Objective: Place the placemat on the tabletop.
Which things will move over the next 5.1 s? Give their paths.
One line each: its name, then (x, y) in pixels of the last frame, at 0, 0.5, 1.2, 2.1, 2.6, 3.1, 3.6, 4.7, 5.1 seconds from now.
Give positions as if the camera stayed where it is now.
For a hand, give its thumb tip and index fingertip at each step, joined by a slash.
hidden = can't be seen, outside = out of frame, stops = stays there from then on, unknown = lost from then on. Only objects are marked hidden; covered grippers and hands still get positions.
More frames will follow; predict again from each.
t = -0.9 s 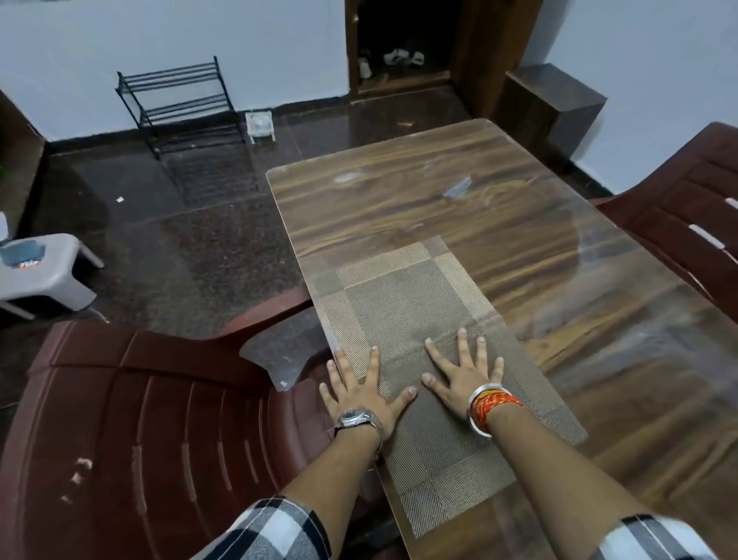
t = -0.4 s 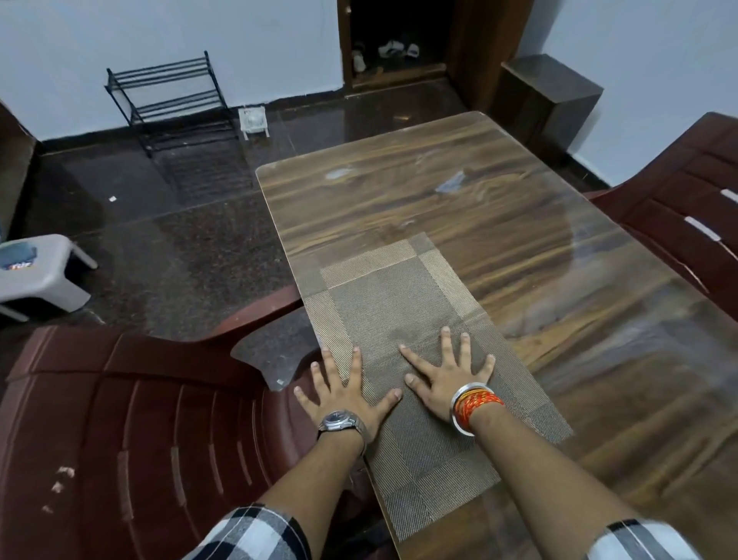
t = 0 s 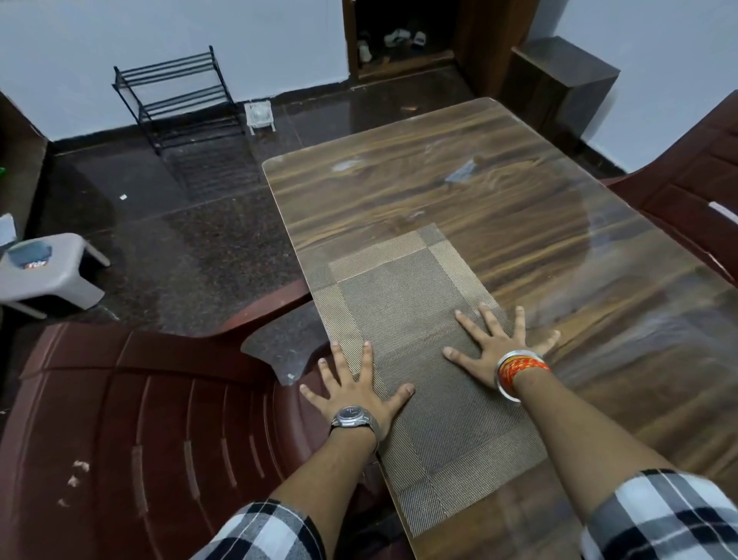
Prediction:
left hand: (414, 382)/(366, 340) (414, 384)/(362, 343) outside outside outside outside outside outside outside
right hand: (443, 348)/(458, 311) (580, 431)/(615, 385) outside outside outside outside outside outside outside

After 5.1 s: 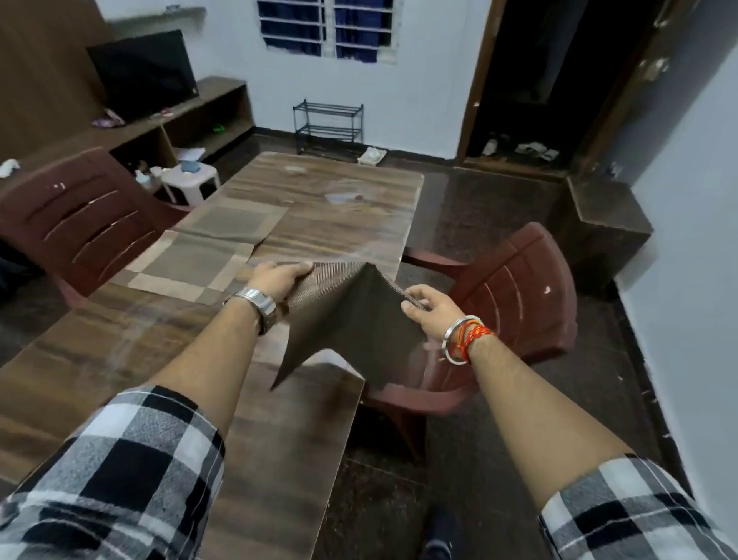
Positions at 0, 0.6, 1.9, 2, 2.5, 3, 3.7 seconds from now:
brown woven placemat: (346, 321) (324, 309) (336, 278) (336, 276) (339, 275) (339, 274) (341, 258)
left hand: (318, 267)/(302, 276) (305, 259)/(305, 242) (355, 255)/(337, 245) (354, 254)/(336, 243) (361, 258)/(339, 243) (360, 258)/(340, 244) (322, 227)/(307, 205)
right hand: (404, 303)/(402, 298) (398, 281)/(403, 288) (353, 267)/(358, 253) (352, 266)/(356, 252) (356, 269)/(363, 255) (356, 269)/(363, 254) (352, 233)/(364, 214)

